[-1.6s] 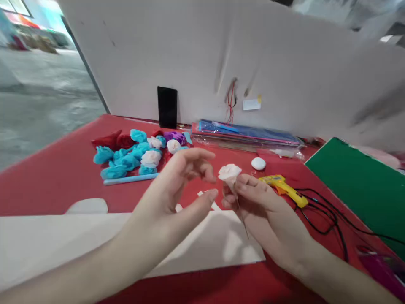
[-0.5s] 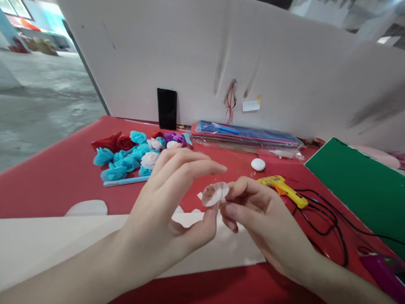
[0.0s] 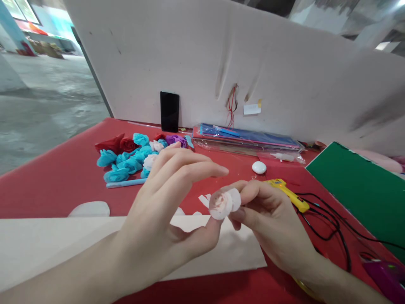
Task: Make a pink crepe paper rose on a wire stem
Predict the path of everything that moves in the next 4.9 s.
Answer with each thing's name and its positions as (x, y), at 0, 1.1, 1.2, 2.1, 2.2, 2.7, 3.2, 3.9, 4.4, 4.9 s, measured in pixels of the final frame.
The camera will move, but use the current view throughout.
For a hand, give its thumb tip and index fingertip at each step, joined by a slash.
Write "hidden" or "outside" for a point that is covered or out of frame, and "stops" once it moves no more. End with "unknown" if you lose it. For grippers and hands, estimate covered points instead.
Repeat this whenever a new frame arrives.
pink crepe paper rose on wire stem: (224, 203) (242, 249) (242, 251) (252, 247) (252, 247) (249, 248) (235, 261) (232, 261) (248, 242) (236, 206)
left hand: (210, 201)/(228, 179) (221, 238)/(251, 234) (214, 242)/(249, 238) (216, 224)/(245, 229) (214, 222)/(242, 226) (218, 226)/(231, 230) (220, 237)/(241, 249) (226, 223)/(242, 247) (208, 202)/(224, 210) (224, 202)/(231, 201)
right hand: (229, 210)/(240, 211) (238, 236)/(254, 197) (240, 232)/(251, 199) (240, 234)/(239, 202) (242, 233)/(238, 201) (241, 234)/(237, 199) (234, 247)/(227, 212) (231, 245)/(225, 212) (246, 226)/(253, 201) (234, 218)/(254, 202)

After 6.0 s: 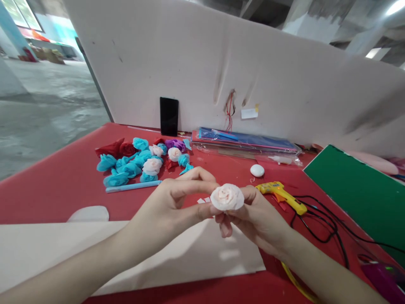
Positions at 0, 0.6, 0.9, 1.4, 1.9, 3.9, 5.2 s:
pink crepe paper rose on wire stem: (227, 199) (223, 202) (225, 206) (225, 214) (246, 178) (269, 201) (237, 195)
left hand: (224, 203)/(232, 210) (216, 208)/(228, 210) (216, 212)/(229, 218) (217, 222)/(234, 229) (214, 193)/(220, 193) (207, 295)/(233, 286) (142, 227)/(148, 227)
right hand: (225, 205)/(222, 213) (225, 208)/(216, 218) (219, 229)/(218, 229) (231, 225)/(221, 239) (245, 191)/(243, 199) (249, 198)/(247, 200) (231, 197)/(228, 205)

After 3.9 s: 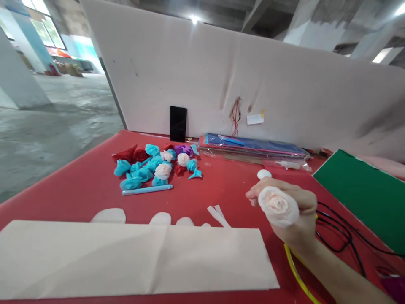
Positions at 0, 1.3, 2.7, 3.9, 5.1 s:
pink crepe paper rose on wire stem: (278, 206) (247, 200) (215, 200) (207, 194) (206, 195)
pink crepe paper petal: (160, 220) (166, 218) (168, 215) (183, 204) (187, 201)
long pink crepe paper sheet: (147, 258) (147, 258) (147, 258) (134, 261) (142, 258)
left hand: (220, 298)/(245, 289) (156, 228)/(161, 229) (161, 208)/(159, 214) (144, 239)/(148, 238) (145, 242)/(160, 239)
right hand: (259, 203)/(258, 204) (241, 202)/(240, 208) (217, 208)/(217, 213) (208, 200)/(206, 201) (208, 201)/(206, 201)

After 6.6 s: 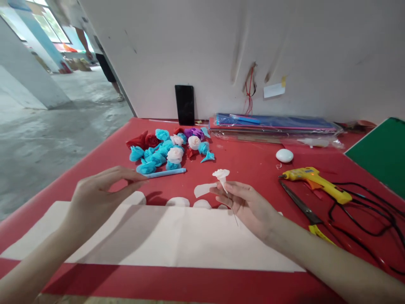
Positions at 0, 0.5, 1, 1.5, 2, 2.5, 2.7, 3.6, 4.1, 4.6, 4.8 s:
pink crepe paper rose on wire stem: (221, 177) (252, 152) (283, 136) (315, 191) (300, 216) (283, 220) (288, 205) (278, 195) (277, 199) (273, 191) (274, 192)
pink crepe paper petal: (204, 189) (224, 166) (258, 149) (264, 162) (237, 145) (281, 177) (285, 170) (275, 165) (275, 170) (271, 163) (270, 164)
left hand: (142, 185)/(145, 185) (204, 166)/(203, 170) (243, 166)/(244, 139) (223, 159)/(249, 139) (228, 146)/(236, 147) (273, 184)/(291, 210) (277, 181)/(298, 193) (258, 193)/(279, 160) (269, 204)/(300, 173) (268, 192)/(274, 163) (274, 193)/(283, 164)
right hand: (225, 184)/(223, 186) (256, 163)/(254, 165) (283, 148)/(278, 151) (300, 180)/(306, 176) (291, 209)/(284, 194) (272, 208)/(267, 202) (269, 199)/(283, 206) (257, 193)/(263, 206) (254, 197)/(265, 209) (256, 193)/(264, 210) (255, 193)/(262, 209)

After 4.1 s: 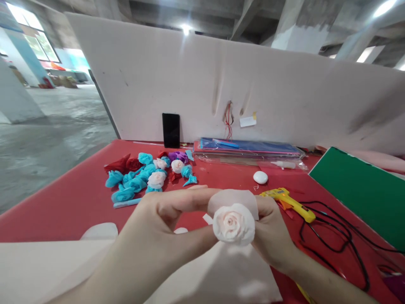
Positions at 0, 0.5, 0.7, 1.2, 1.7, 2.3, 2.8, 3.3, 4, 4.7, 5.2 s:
pink crepe paper rose on wire stem: (234, 225) (231, 218) (231, 218) (228, 213) (220, 195) (227, 188) (227, 191) (225, 194) (219, 200) (216, 202) (217, 203)
pink crepe paper petal: (233, 199) (231, 192) (229, 194) (227, 189) (223, 181) (228, 176) (218, 184) (219, 182) (221, 187) stops
left hand: (225, 230)/(242, 204) (226, 219)/(231, 193) (229, 220)/(234, 195) (222, 217)/(233, 196) (217, 207)/(229, 185) (211, 193)/(217, 173) (220, 200)/(234, 189) (225, 207)/(227, 192) (226, 211)/(224, 191) (223, 208)/(213, 183) (221, 209)/(211, 181)
right hand: (220, 223)/(227, 234) (220, 219)/(225, 236) (220, 220)/(223, 234) (219, 221)/(223, 235) (222, 210)/(216, 219) (229, 203)/(226, 224) (228, 207)/(225, 227) (225, 213)/(228, 238) (223, 219)/(221, 244) (214, 223)/(214, 238) (222, 215)/(218, 238)

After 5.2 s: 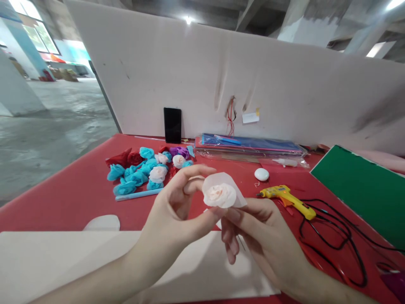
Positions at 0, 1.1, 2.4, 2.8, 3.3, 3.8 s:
pink crepe paper rose on wire stem: (220, 197) (225, 190) (224, 208) (246, 240) (243, 266) (238, 273)
pink crepe paper petal: (222, 181) (218, 179) (215, 199) (236, 224) (241, 239) (239, 241)
left hand: (224, 202)/(214, 175) (219, 205)/(215, 163) unknown
right hand: (225, 209)/(220, 232) (229, 202)/(231, 226) (227, 219)/(223, 242) (230, 233)/(229, 253) (236, 240)/(221, 243) (233, 245)/(214, 250)

